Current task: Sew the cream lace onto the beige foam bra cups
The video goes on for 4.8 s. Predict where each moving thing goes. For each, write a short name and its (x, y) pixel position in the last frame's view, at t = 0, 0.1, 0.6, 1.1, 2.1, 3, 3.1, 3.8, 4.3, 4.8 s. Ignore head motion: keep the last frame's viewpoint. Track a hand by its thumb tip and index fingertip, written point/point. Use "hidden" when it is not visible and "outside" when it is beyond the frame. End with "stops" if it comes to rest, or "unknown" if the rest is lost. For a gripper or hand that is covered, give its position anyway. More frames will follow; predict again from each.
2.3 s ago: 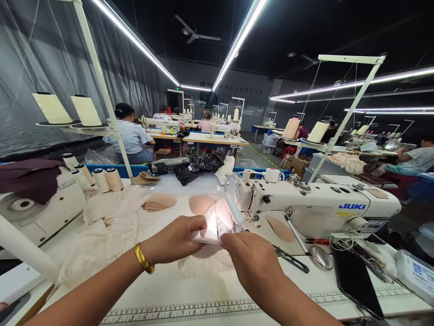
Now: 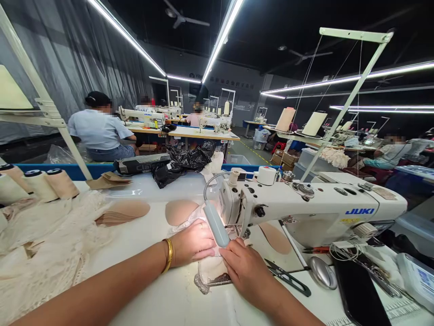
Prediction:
cream lace piece with foam cup: (207, 243) (207, 242) (207, 240) (201, 229) outside outside outside (181, 323) (215, 293) (224, 284)
right hand: (231, 260)/(222, 262) (231, 260)/(222, 262) (232, 262)/(223, 264) (227, 261)/(218, 263) (200, 301)/(195, 266) outside/(206, 273) outside/(207, 273) outside/(209, 274) (224, 256)/(220, 269) (235, 258)/(222, 264)

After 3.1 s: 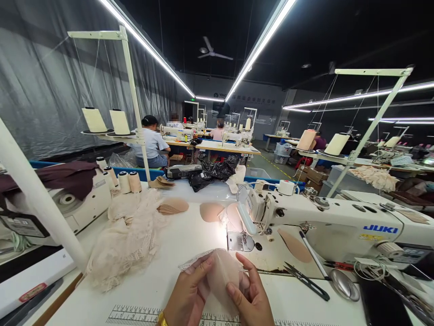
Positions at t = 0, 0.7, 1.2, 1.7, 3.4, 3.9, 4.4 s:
cream lace piece with foam cup: (220, 279) (223, 275) (243, 271) (249, 268) (244, 249) (244, 246) (236, 238)
left hand: (215, 257)/(216, 251) (223, 248)/(223, 253) (221, 272)/(231, 280) (230, 278)/(239, 276) unknown
right hand: (231, 280)/(237, 255) (232, 289)/(239, 257) (249, 247)/(246, 256) (258, 251)/(248, 254) (266, 243)/(255, 240) (265, 241)/(257, 240) unknown

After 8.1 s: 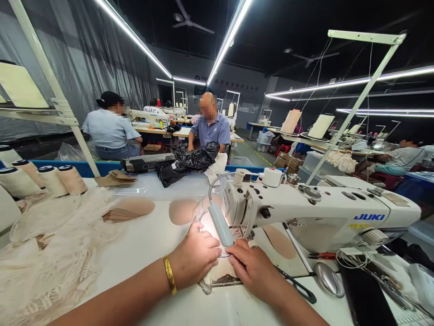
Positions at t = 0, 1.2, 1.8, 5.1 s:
cream lace piece with foam cup: (212, 237) (195, 239) (194, 239) hidden
black thread snips: (297, 286) (297, 286) (297, 286) (248, 313)
right hand: (234, 257)/(226, 259) (233, 252)/(227, 250) (235, 252)/(227, 250) (239, 314)/(238, 303)

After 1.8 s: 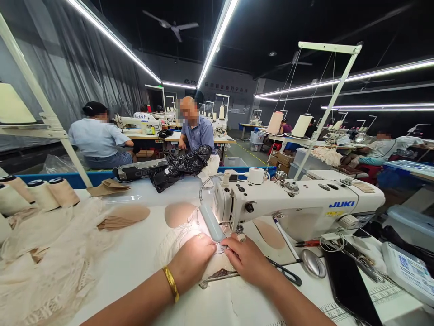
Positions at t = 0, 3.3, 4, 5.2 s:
black thread snips: (284, 272) (237, 294) (245, 280) (269, 263)
cream lace piece: hidden hidden (106, 308) (162, 316)
left hand: (209, 252)/(214, 257) (195, 303)/(195, 292) (98, 270)/(111, 244) (163, 282)/(167, 282)
right hand: (229, 248)/(221, 247) (231, 301)/(230, 292) (242, 288)/(240, 279) (197, 295)/(189, 286)

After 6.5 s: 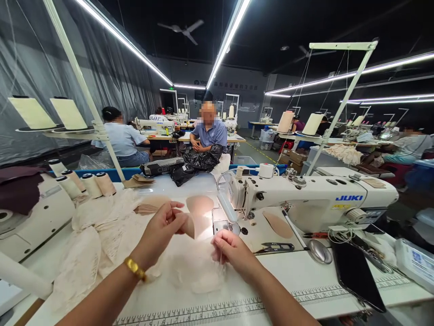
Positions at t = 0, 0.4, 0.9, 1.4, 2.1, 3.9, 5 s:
cream lace piece: (197, 264) (192, 268) (195, 250) (213, 240) (216, 238) (218, 230) (198, 282)
beige foam bra cup: (184, 224) (201, 267) (197, 244) (217, 239) (222, 239) (220, 228) (208, 284)
left hand: (185, 211)/(183, 206) (200, 247)/(199, 235) (178, 245)/(180, 246) (207, 245)/(211, 254) (216, 239)/(219, 246) (224, 229)/(226, 231) (204, 277)/(209, 259)
right hand: (213, 233)/(214, 245) (208, 254)/(212, 258) (216, 248)/(208, 251) (226, 245)/(222, 254) (240, 241)/(228, 245) (242, 239)/(232, 239) (222, 261)/(213, 247)

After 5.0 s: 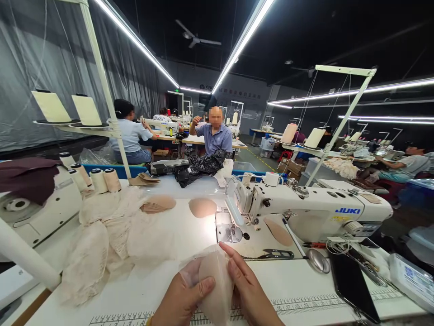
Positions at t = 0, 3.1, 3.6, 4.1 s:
cream lace piece: (207, 281) (241, 269) (240, 268) (236, 261)
beige foam bra cup: (216, 283) (238, 253) (237, 251) (234, 241)
left hand: (215, 276)/(217, 259) (217, 265)/(231, 269) (217, 261)/(230, 266) (211, 253)/(222, 256)
right hand: (230, 262)/(220, 249) (248, 240)/(238, 243) (251, 242)/(240, 244) (251, 245)/(244, 253)

